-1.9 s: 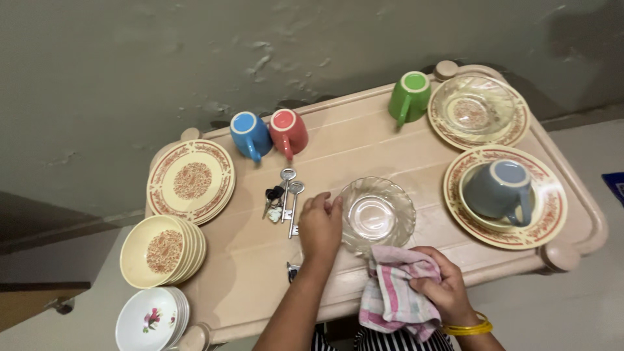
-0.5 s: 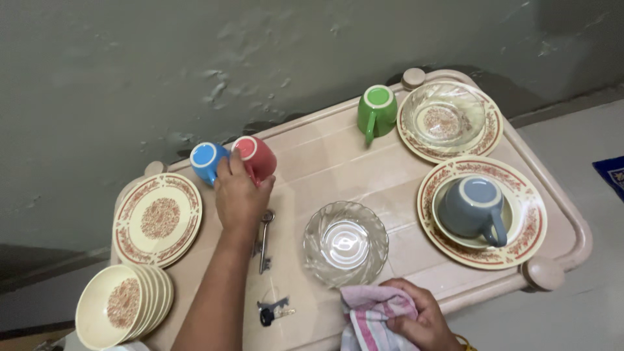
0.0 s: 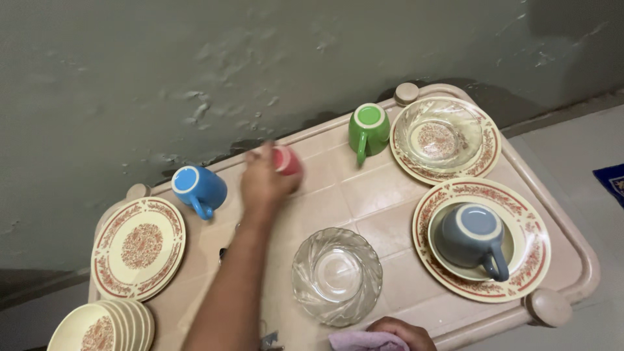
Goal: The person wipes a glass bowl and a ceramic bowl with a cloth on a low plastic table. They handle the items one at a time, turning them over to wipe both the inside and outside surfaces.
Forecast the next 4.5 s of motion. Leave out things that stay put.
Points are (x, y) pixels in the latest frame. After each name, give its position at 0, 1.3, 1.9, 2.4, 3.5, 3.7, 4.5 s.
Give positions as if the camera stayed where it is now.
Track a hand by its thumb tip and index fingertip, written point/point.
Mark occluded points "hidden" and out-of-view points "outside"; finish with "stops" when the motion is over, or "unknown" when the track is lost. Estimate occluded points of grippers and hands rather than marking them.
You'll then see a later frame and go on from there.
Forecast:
pink and white striped cloth: (367, 342) (367, 348) outside (369, 349) outside outside outside
red mug: (285, 163) (329, 147) stops
blue mug: (199, 189) (299, 173) (288, 174) stops
grey mug: (471, 236) (471, 236) (497, 233) (386, 198) (357, 197) stops
cream ceramic bowl: (466, 244) (466, 244) (466, 244) (466, 244) (352, 252) (325, 308) outside
left hand: (295, 181)/(271, 141) (313, 179)/(285, 139) (522, 253)/(484, 208) (401, 207)/(384, 164) (387, 317)/(372, 325) outside/(330, 334) outside
right hand: (381, 342)/(375, 336) outside/(373, 340) (384, 350)/(375, 333) outside/(372, 341) (404, 350)/(403, 311) outside/(445, 347) outside

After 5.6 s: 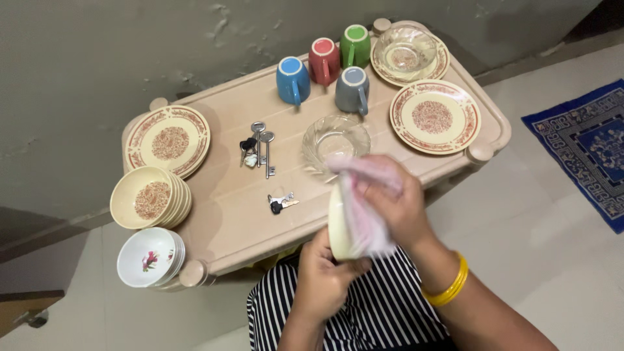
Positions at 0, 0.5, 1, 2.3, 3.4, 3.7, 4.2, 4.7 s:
pink and white striped cloth: (365, 205) (373, 213) (375, 207) (350, 215) (405, 191) (350, 218) (340, 214) (366, 223)
cream ceramic bowl: (343, 222) (352, 235) (353, 231) (339, 256) (360, 213) (335, 244) (313, 198) (327, 202)
left hand: (365, 253)/(361, 229) (377, 256)/(374, 231) (376, 247)/(374, 223) (381, 245)/(377, 219) (371, 259)/(372, 231) (368, 264)/(366, 229) (313, 225)/(337, 204) (316, 226)/(334, 197)
right hand: (351, 194)/(342, 166) (354, 195)/(343, 165) (355, 201)/(345, 166) (349, 250)/(345, 220) (384, 186)/(366, 163) (352, 237)/(349, 207) (340, 234)/(339, 200) (364, 226)/(379, 186)

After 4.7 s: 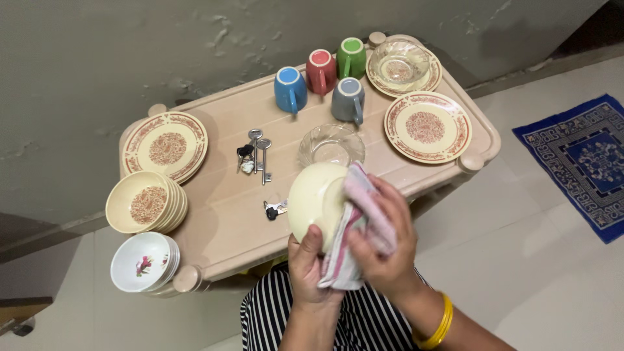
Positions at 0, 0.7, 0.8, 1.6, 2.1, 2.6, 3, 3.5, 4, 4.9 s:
pink and white striped cloth: (359, 224) (369, 224) (367, 225) (344, 221) (352, 201) (351, 203) (335, 249) (336, 249) (334, 251) (355, 262)
cream ceramic bowl: (320, 203) (342, 219) (347, 222) (321, 214) (331, 220) (332, 219) (333, 243) (334, 242) (332, 236) (329, 238)
left hand: (309, 228)/(327, 200) (324, 211)/(359, 185) (333, 219)/(358, 185) (318, 226)/(322, 169) (334, 228)/(326, 179) (332, 223)/(332, 178) (311, 216)/(341, 187) (314, 226)/(337, 185) (306, 226)/(329, 185) (330, 242)/(334, 187)
right hand: (356, 227)/(371, 188) (359, 217)/(377, 191) (350, 222)/(363, 201) (337, 251)/(336, 203) (349, 221)/(347, 184) (337, 223)/(344, 186) (331, 253)/(330, 233) (333, 260)/(329, 231) (331, 270)/(322, 234) (347, 275)/(341, 243)

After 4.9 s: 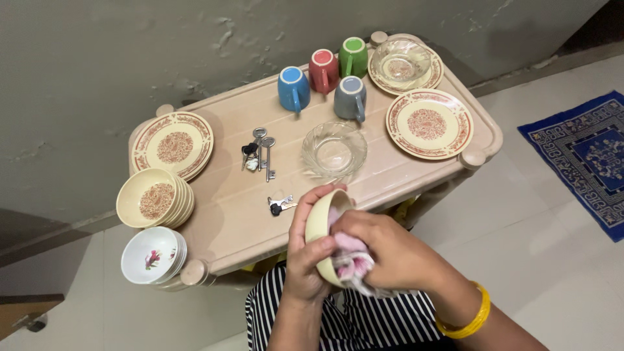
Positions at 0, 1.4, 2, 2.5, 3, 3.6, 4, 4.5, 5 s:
pink and white striped cloth: (353, 258) (330, 223) (315, 197) (330, 193) (326, 199) (332, 225) (334, 215) (335, 214) (328, 247)
cream ceramic bowl: (327, 234) (313, 225) (296, 205) (309, 221) (307, 225) (309, 231) (315, 235) (318, 236) (327, 251)
left hand: (328, 237)/(332, 186) (283, 225)/(308, 170) (286, 228)/(293, 172) (310, 226)/(308, 179) (299, 231)/(307, 177) (304, 244)/(309, 186) (307, 239)/(317, 185) (311, 233)/(320, 189) (297, 222)/(336, 196)
right hand: (345, 271)/(339, 240) (343, 259)/(337, 210) (320, 242)/(317, 211) (316, 235)/(317, 209) (324, 231)/(316, 206) (332, 249)/(326, 215) (335, 238)/(329, 212) (340, 238)/(332, 211) (337, 269)/(328, 260)

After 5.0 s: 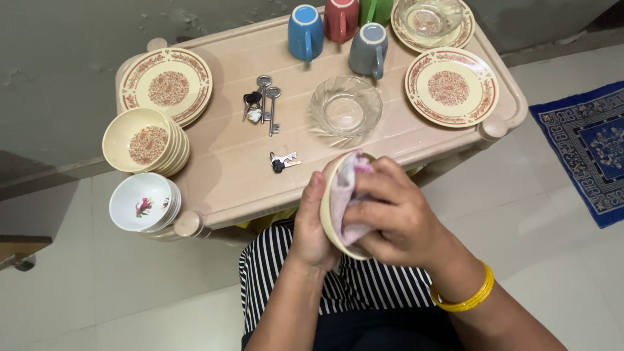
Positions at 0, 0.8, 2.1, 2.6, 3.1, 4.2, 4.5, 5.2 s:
pink and white striped cloth: (346, 200) (373, 163) (351, 186) (372, 162) (370, 168) (370, 169) (345, 209) (359, 185)
cream ceramic bowl: (343, 205) (351, 184) (332, 191) (346, 183) (344, 194) (348, 187) (341, 205) (345, 203)
left hand: (315, 169)/(357, 147) (354, 191)/(345, 140) (316, 194)/(332, 136) (349, 205)/(337, 140) (349, 194)/(341, 147) (346, 194)/(337, 145) (312, 171)/(344, 147) (330, 178)/(350, 148)
right hand: (352, 224)/(346, 213) (362, 190)/(359, 159) (362, 209)/(355, 180) (370, 197)/(361, 171) (372, 205)/(357, 169) (371, 199)/(359, 167) (354, 226)/(341, 218) (368, 210)/(354, 194)

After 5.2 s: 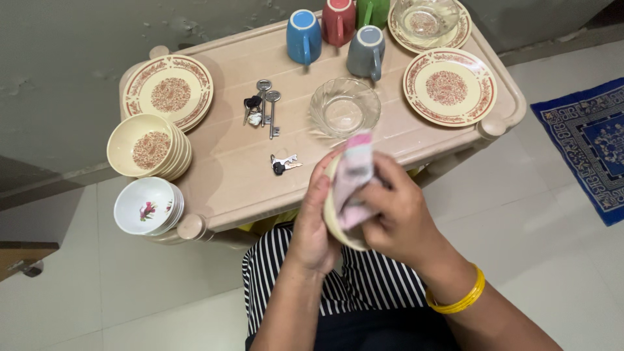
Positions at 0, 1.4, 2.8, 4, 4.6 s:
pink and white striped cloth: (355, 185) (359, 181) (344, 199) (354, 195) (370, 233)
left hand: (326, 179)/(345, 150) (333, 193)/(336, 155) (310, 175)/(346, 154) (330, 199)/(345, 149) (354, 231)/(340, 154)
right hand: (364, 210)/(350, 194) (362, 214)/(351, 189) (346, 220)/(341, 207) (357, 221)/(347, 204) (357, 246)/(347, 219)

